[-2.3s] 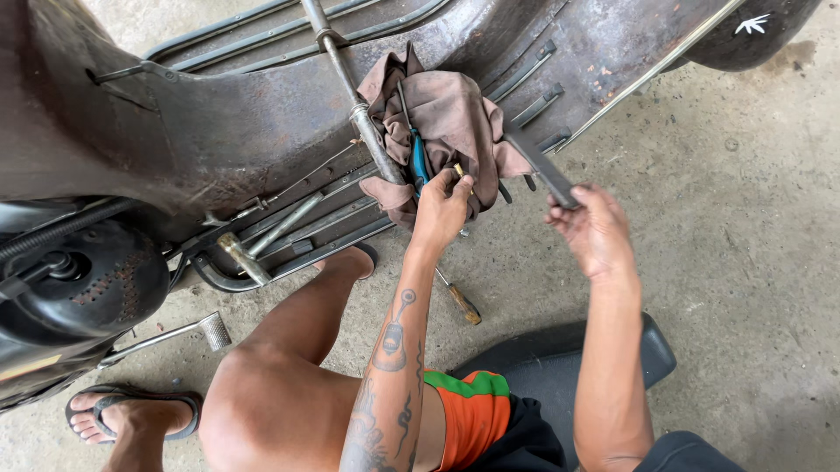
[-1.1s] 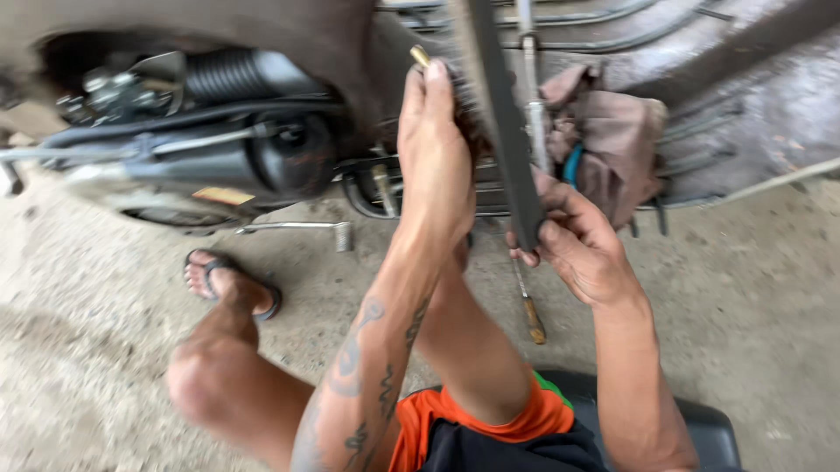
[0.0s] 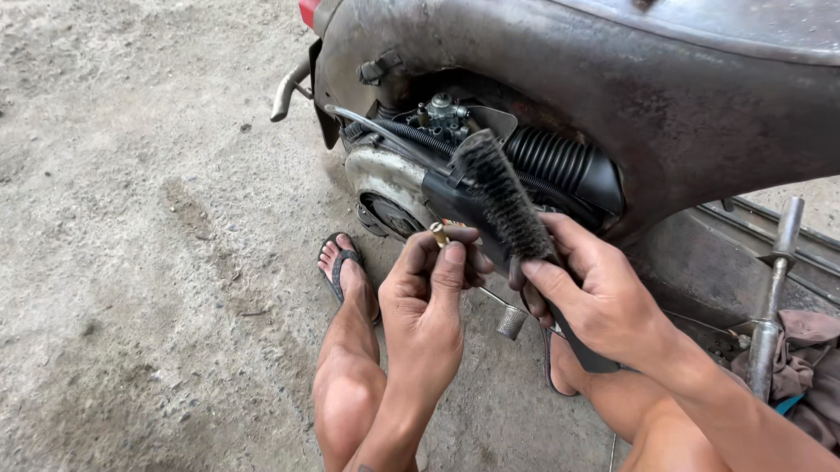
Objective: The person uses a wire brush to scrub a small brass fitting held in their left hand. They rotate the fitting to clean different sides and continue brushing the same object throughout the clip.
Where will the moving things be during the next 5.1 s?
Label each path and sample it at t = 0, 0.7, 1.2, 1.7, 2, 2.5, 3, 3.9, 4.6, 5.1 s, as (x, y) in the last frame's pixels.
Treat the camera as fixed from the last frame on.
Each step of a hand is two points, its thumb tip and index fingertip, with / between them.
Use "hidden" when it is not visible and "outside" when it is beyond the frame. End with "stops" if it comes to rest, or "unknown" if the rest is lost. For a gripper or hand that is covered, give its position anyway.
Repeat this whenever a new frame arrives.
wire brush with dark wooden handle: (528, 243) (571, 227) (603, 218) (610, 209) (619, 209) (629, 215) (641, 216) (599, 223) (570, 240) (561, 239)
small brass fitting: (440, 235) (519, 256) (538, 275) (521, 277) stops
left hand: (457, 247)/(474, 236) (537, 261)/(542, 242) (555, 279)/(557, 262) (539, 282)/(536, 261) (542, 284)/(539, 263) (540, 284)/(538, 262) (541, 286)/(538, 264) (542, 281)/(543, 260) (537, 275)/(528, 266) (536, 274)/(529, 276)
right hand: (526, 264)/(507, 237) (601, 239)/(565, 217) (628, 262)/(611, 220) (605, 275)/(616, 229) (605, 275)/(625, 231) (601, 281)/(633, 241) (602, 282)/(645, 244) (605, 275)/(616, 237) (600, 263)/(581, 234) (596, 259)/(576, 226)

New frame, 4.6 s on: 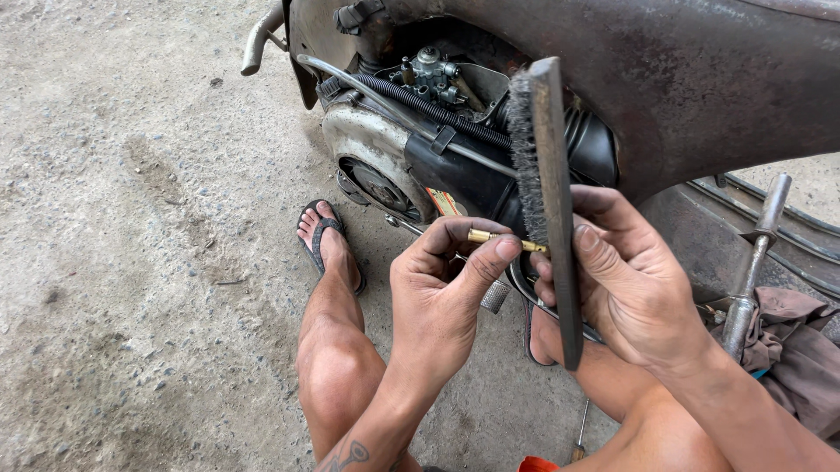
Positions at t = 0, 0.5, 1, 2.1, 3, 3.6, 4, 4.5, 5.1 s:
wire brush with dark wooden handle: (551, 207) (542, 206) (550, 226) (608, 307) (643, 339) (674, 368) stops
small brass fitting: (501, 240) (495, 243) (496, 242) (656, 299) (680, 323) (703, 347) (655, 373) (607, 386) (575, 303)
thin brass jet tube: hidden hidden hidden hidden hidden (725, 358) (688, 386) (637, 389) (620, 314)
left hand: (513, 244)/(504, 234) (511, 243)/(505, 245) (504, 243)/(504, 232) (658, 301)/(657, 291) (720, 336)/(678, 353) (711, 348)/(724, 347) (656, 390)/(673, 372) (605, 392)/(614, 378) (573, 313)/(575, 301)
right hand: (581, 233)/(564, 201) (577, 229)/(558, 192) (591, 210)/(535, 209) (606, 323)/(631, 302) (699, 334)/(665, 353) (731, 360)/(703, 344) (684, 393)/(683, 375) (630, 400)/(632, 375) (625, 335)/(631, 306)

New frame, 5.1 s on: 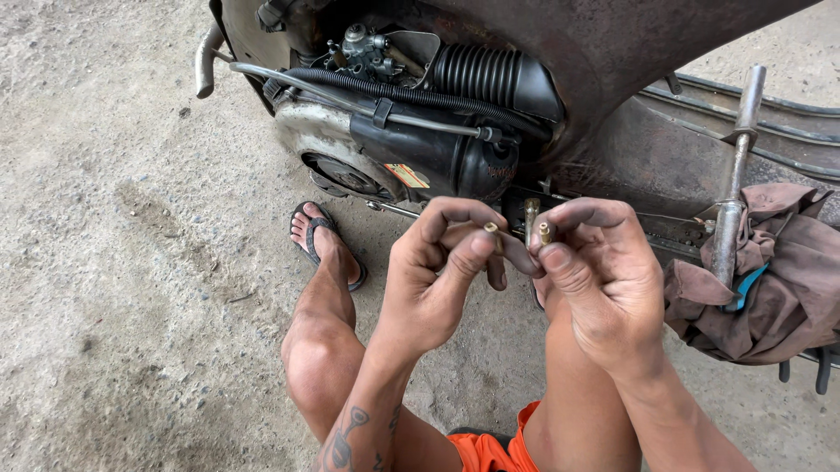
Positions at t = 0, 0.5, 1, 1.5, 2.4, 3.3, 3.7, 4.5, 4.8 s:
small brass fitting: (491, 229) (516, 221) (525, 218) (557, 224) (641, 218) (723, 261) (764, 279) hidden hidden
thin brass jet tube: (545, 232) (575, 209) hidden hidden hidden hidden (751, 260) hidden hidden
left hand: (486, 238)/(494, 228) (510, 218)/(520, 210) (515, 215)/(521, 207) (547, 223)/(558, 212) (640, 217)/(647, 204) (637, 237)/(659, 233) (770, 247)/(802, 226) (702, 256)/(703, 249) (703, 245)/(706, 241)
right hand: (549, 250)/(556, 222) (582, 229)/(561, 236) (559, 236)/(544, 234) (543, 235)/(574, 212) (627, 237)/(652, 216) (727, 270)/(737, 259) (766, 282)/(778, 275) (760, 277)/(766, 274) (749, 277)/(758, 274)

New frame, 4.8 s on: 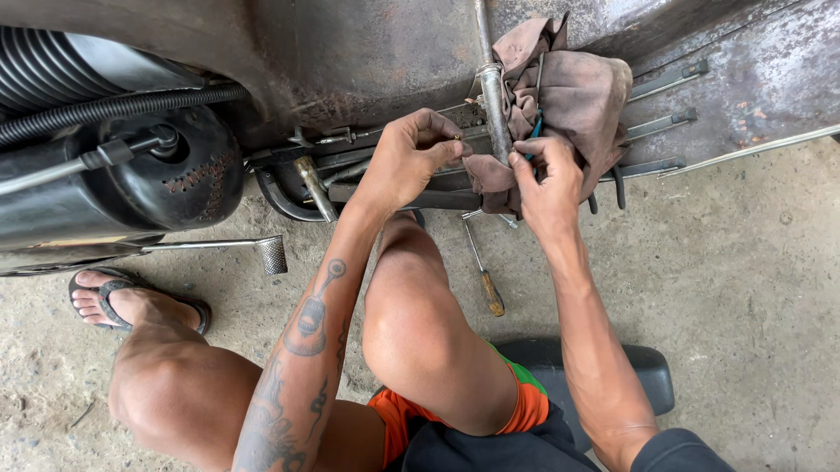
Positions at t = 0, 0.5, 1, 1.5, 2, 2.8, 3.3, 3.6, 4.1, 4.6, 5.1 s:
small brass fitting: hidden (393, 174) (17, 408) outside (2, 454) (3, 435) (16, 430) (11, 410) outside outside (63, 288)
thin brass jet tube: hidden (269, 208) hidden hidden hidden outside outside outside outside (34, 367) hidden
left hand: (458, 143)/(459, 137) (298, 210)/(330, 202) outside outside outside outside (1, 467)/outside outside outside outside (68, 301)/(78, 262)
right hand: (515, 151)/(521, 144) (410, 164)/(405, 154) (29, 348)/(48, 354) (3, 404)/(41, 405) (21, 397)/(45, 392) (25, 414)/(52, 386) (46, 401)/(66, 375) (60, 390)/(74, 354) (24, 416)/(12, 366) (56, 377)/(62, 344) (81, 303)/(93, 280)

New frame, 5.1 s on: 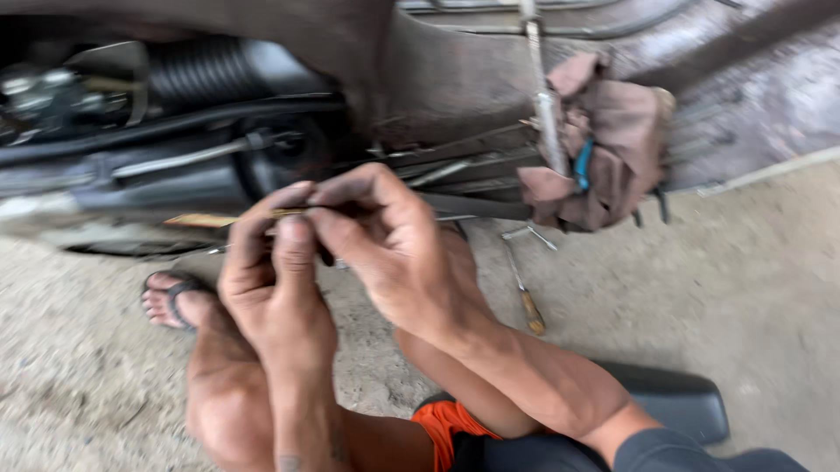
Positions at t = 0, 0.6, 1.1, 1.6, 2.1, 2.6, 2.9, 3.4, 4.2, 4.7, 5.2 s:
wire brush with dark wooden handle: (466, 207) (464, 207) (473, 165) (258, 204) (165, 235) (247, 209) (258, 224) (277, 216) (228, 243) (258, 215) (251, 224)
small brass fitting: (290, 211) (351, 175) (328, 198) (222, 267) (149, 333) (149, 350) (150, 360) (150, 377) (188, 308) (224, 282) (206, 294)
thin brass jet tube: hidden hidden hidden hidden hidden (192, 312) (168, 328) (187, 317) (154, 296) (105, 333) hidden
left hand: (296, 219)/(298, 195) (353, 181)/(373, 188) (334, 213)/(330, 201) (210, 281)/(231, 271) (115, 347)/(168, 364) (192, 338)/(167, 324) (175, 345)/(193, 301) (185, 328)/(190, 304) (132, 306)/(154, 296) (67, 331)/(78, 311) (178, 329)/(197, 285)
right hand: (314, 217)/(320, 202) (480, 211)/(480, 197) (484, 194)/(484, 182) (299, 219)/(283, 230) (192, 330)/(206, 282) (222, 301)/(231, 292) (236, 302)/(233, 296) (244, 283)/(240, 291) (229, 309)/(245, 287) (233, 300)/(244, 294) (229, 300)/(251, 316)

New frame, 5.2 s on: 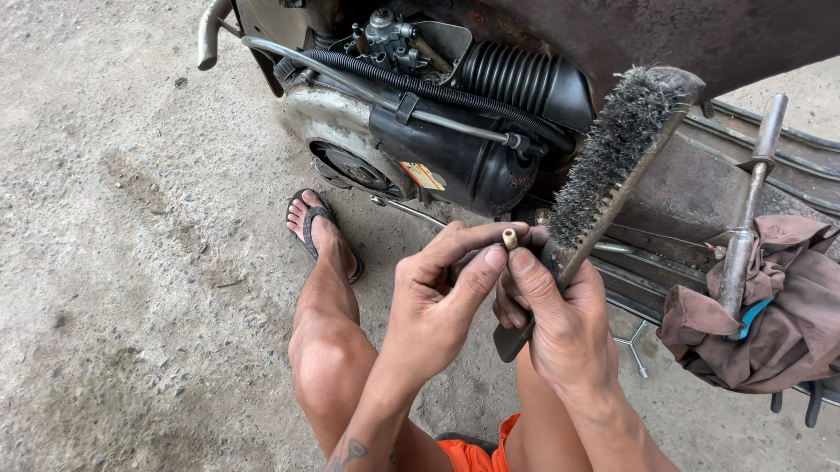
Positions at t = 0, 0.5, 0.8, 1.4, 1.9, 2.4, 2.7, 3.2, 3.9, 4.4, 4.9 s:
wire brush with dark wooden handle: (601, 210) (574, 200) (539, 197) (498, 206) (527, 204) (485, 213) (493, 207) (531, 213) (525, 204) (566, 213) (602, 210)
small brass fitting: (511, 240) (477, 234) (487, 239) (467, 233) (447, 224) (458, 238) (463, 239) (479, 240) (468, 237) (496, 253) (520, 263)
left hand: (499, 254)/(518, 230) (467, 242)/(484, 259) (476, 246)/(480, 273) (458, 234)/(467, 265) (432, 225)/(448, 259) (444, 235)/(457, 267) (450, 240)/(458, 274) (463, 240)/(463, 276) (453, 238)/(457, 273) (478, 250)/(473, 287) (502, 255)/(497, 295)
right hand: (516, 253)/(510, 274) (596, 251)/(515, 240) (556, 251)/(529, 256) (517, 261)/(517, 262) (534, 267)/(525, 273) (509, 276)/(504, 273) (515, 270)/(513, 268) (542, 264)/(522, 274) (533, 271)/(518, 267) (515, 274)/(511, 253) (527, 273)/(517, 259)

